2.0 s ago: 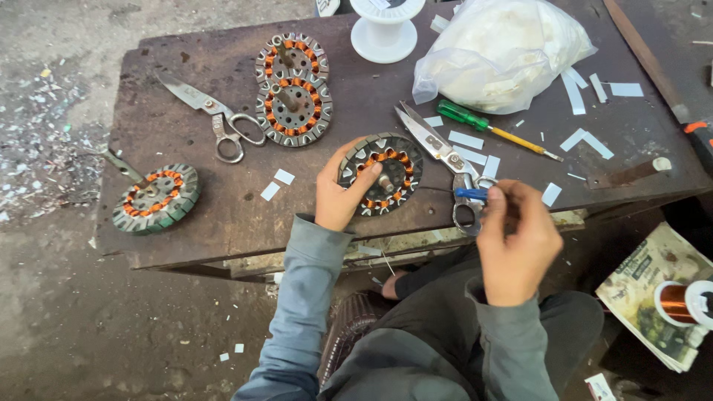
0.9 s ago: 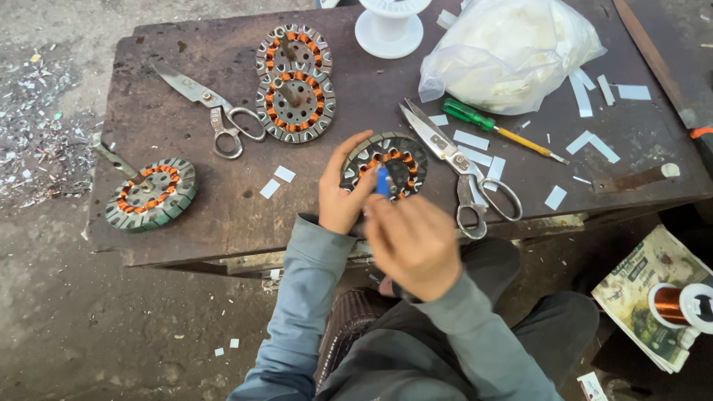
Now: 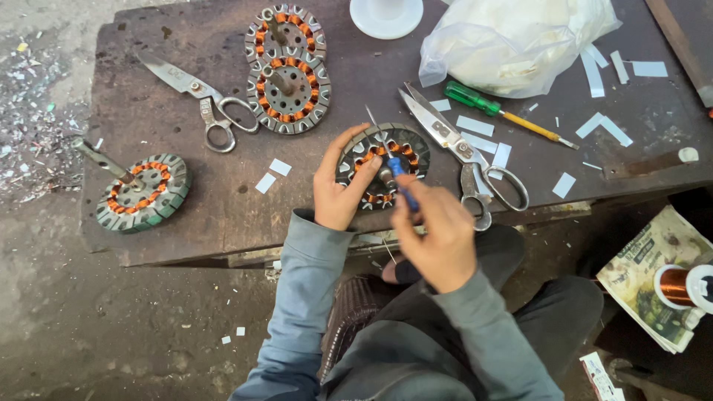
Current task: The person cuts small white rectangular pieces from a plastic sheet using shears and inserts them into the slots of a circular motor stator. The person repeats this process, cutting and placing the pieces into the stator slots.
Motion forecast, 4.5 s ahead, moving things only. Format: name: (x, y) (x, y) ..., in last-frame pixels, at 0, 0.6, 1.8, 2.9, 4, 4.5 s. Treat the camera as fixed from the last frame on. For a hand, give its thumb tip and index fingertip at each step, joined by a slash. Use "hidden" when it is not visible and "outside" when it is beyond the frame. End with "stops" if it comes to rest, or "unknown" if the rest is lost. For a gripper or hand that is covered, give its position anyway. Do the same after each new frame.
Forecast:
blue-handled screwdriver: (393, 163) (391, 167) hidden (355, 213) hidden hidden
large steel shears: (465, 150) (465, 150) (465, 150) (470, 179) (449, 222) (436, 217)
small white plastic piece: (265, 183) (265, 183) (265, 183) (294, 228) (434, 183) (413, 183)
left hand: (377, 163)/(364, 128) (378, 166)/(365, 129) (367, 146)/(361, 117) (296, 242)/(294, 232) (426, 192)/(422, 177) (403, 194)/(400, 180)
right hand: (399, 197)/(401, 177) (393, 210)/(389, 178) (354, 226)/(357, 203) (466, 240)/(491, 215) (447, 269)/(460, 259) (436, 260)/(451, 251)

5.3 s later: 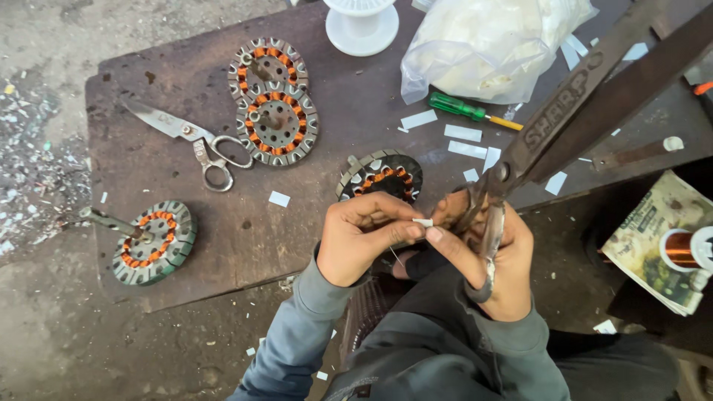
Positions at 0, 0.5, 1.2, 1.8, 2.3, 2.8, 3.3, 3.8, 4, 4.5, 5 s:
large steel shears: (504, 174) (529, 198) (433, 262) (449, 259) (454, 264) (457, 276) (444, 299) (453, 313) (461, 316) (463, 229) (449, 158)
small white plastic piece: (422, 223) (443, 234) (412, 166) (452, 191) (446, 202) (442, 206) (446, 234) (459, 269) (467, 278) (369, 223) (404, 213)
left hand: (413, 229)/(414, 219) (430, 240)/(430, 229) (399, 169)/(394, 149) (438, 192)/(429, 162) (435, 202)/(423, 176) (425, 205)/(418, 184) (425, 232)/(415, 215) (442, 256)/(436, 232) (453, 263)/(444, 238) (354, 216)/(344, 197) (397, 222)/(392, 202)
right hand: (435, 231)/(451, 204) (453, 244)/(475, 217) (482, 343)/(411, 283) (473, 345)/(423, 285) (460, 349)/(452, 319) (484, 364)/(436, 305) outside/(434, 337) (469, 391)/(440, 343) outside/(451, 360) (447, 273)/(476, 286) (447, 206)/(457, 188)

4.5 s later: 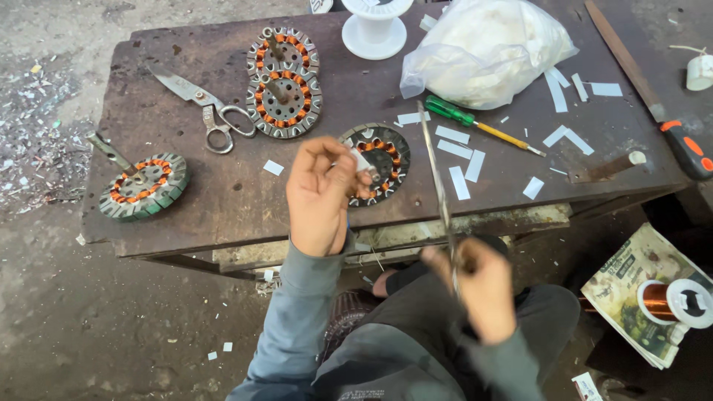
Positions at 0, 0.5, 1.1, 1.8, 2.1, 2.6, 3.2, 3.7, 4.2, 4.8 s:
dark stator with copper coils: (373, 164) (373, 164) (373, 164) (373, 164) (377, 151) (375, 148) (376, 153) (378, 155) (372, 158) (372, 158)
large steel shears: (446, 217) (438, 151) (418, 106) (418, 106) (418, 106) (418, 106) (418, 106) (418, 106) (434, 138) (455, 181)
small white plastic piece: (361, 160) (394, 174) (413, 197) (392, 142) (392, 130) (392, 125) hidden hidden hidden hidden
small white plastic piece: (273, 167) (273, 167) (273, 167) (273, 167) (273, 167) (273, 167) (273, 167) (273, 167) (273, 167) (311, 210)
left hand: (349, 161)/(343, 146) (386, 186)/(383, 170) (406, 203)/(406, 200) (359, 136)/(358, 124) (380, 128)/(384, 114) (377, 130)/(373, 112) (378, 129)/(369, 117) (380, 127)/(374, 120) (360, 133)/(351, 108) (313, 235)/(309, 211)
right hand: (427, 253)/(454, 272) (432, 186)/(443, 173) (423, 197)/(418, 186) (395, 153)/(399, 146) (398, 128)/(403, 127) (395, 129)/(406, 118) (387, 133)/(392, 117) (390, 132)/(392, 118) (430, 164)/(440, 144) (450, 231)/(473, 218)

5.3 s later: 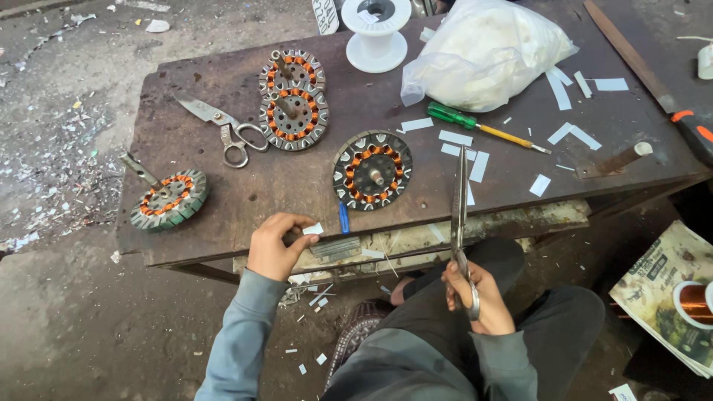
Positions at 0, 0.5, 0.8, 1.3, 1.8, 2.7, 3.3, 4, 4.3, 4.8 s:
large steel shears: (460, 234) (430, 267) (437, 253) (438, 250) (443, 258) (493, 224) (518, 207) (409, 268) (406, 262) (403, 268)
small white plastic piece: (313, 229) (406, 203) (426, 209) (432, 207) (437, 213) (432, 214) (447, 231) (394, 175) (397, 176) (379, 163)
left hand: (316, 240)/(310, 223) (398, 215)/(398, 200) (408, 212)/(412, 199) (416, 216)/(417, 201) (419, 221)/(420, 207) (424, 222)/(430, 201) (435, 235)/(433, 225) (384, 171)/(379, 156) (391, 171)/(388, 151) (366, 157)/(365, 137)
right hand: (451, 267)/(446, 281) (410, 311)/(424, 287) (417, 301)/(438, 288) (428, 302)/(444, 292) (439, 311)/(448, 301) (448, 257)/(455, 246) (454, 243)/(475, 229) (429, 342)/(394, 302) (418, 342)/(393, 303) (400, 329)/(394, 304)

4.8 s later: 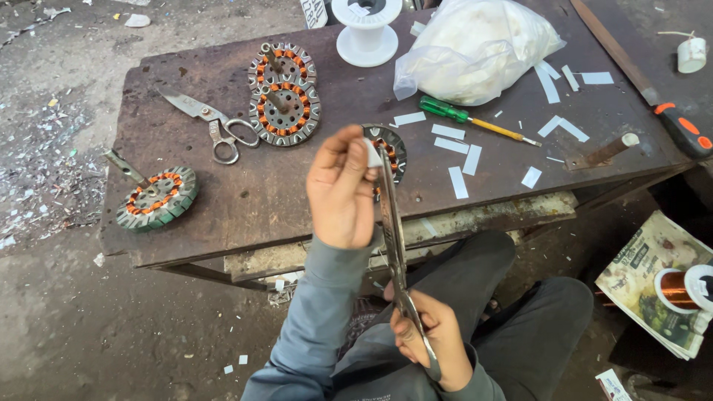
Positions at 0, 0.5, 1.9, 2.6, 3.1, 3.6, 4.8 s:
large steel shears: (397, 262) (407, 261) (411, 249) (430, 147) stops
small white plastic piece: (372, 154) (369, 162) (346, 155) (366, 175) (384, 180) (379, 192) (365, 139)
left hand: (359, 148)/(357, 129) (380, 164)/(376, 146) (334, 157)/(330, 142) (359, 184)/(357, 172) (377, 188)/(375, 187) (372, 198)/(362, 192) (362, 154)/(347, 134)
right hand: (395, 322)/(388, 298) (424, 336)/(390, 295) (404, 307)/(411, 309) (414, 177)/(413, 167) (391, 175)/(385, 166) (380, 203)/(380, 178) (377, 132)/(379, 110)

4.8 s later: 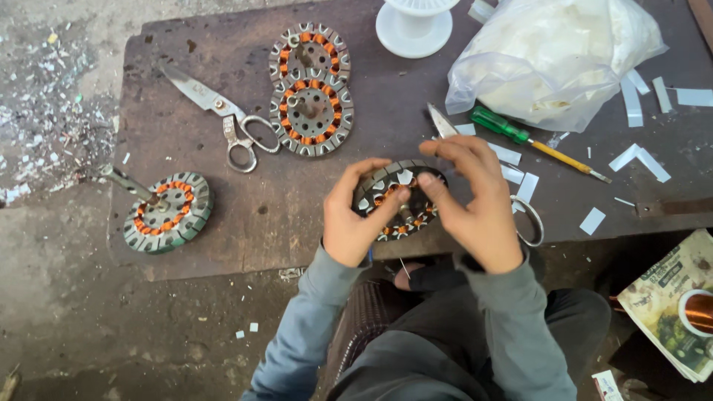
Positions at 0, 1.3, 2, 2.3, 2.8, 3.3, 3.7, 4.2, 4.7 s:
dark stator with copper coils: (401, 200) (404, 203) (404, 199) (409, 191) (408, 196) (409, 197) (408, 185) (405, 187) (405, 191)
blue-handled screwdriver: (370, 255) hidden (388, 286) (470, 259) (473, 222) (457, 218) (403, 213) (398, 211) (450, 198)
left hand: (400, 196)/(382, 167) (398, 190)/(393, 169) (396, 209)/(388, 175) (403, 196)/(391, 168) (405, 207)/(390, 175) (405, 206)/(390, 174) (402, 199)/(386, 182) stops
right hand: (424, 178)/(430, 148) (416, 178)/(437, 147) (384, 302)/(387, 281) (500, 277)/(517, 266) (498, 242)/(511, 235) (488, 224)/(498, 215) (405, 238)/(412, 227) (393, 243)/(400, 230) (486, 209)/(492, 194)

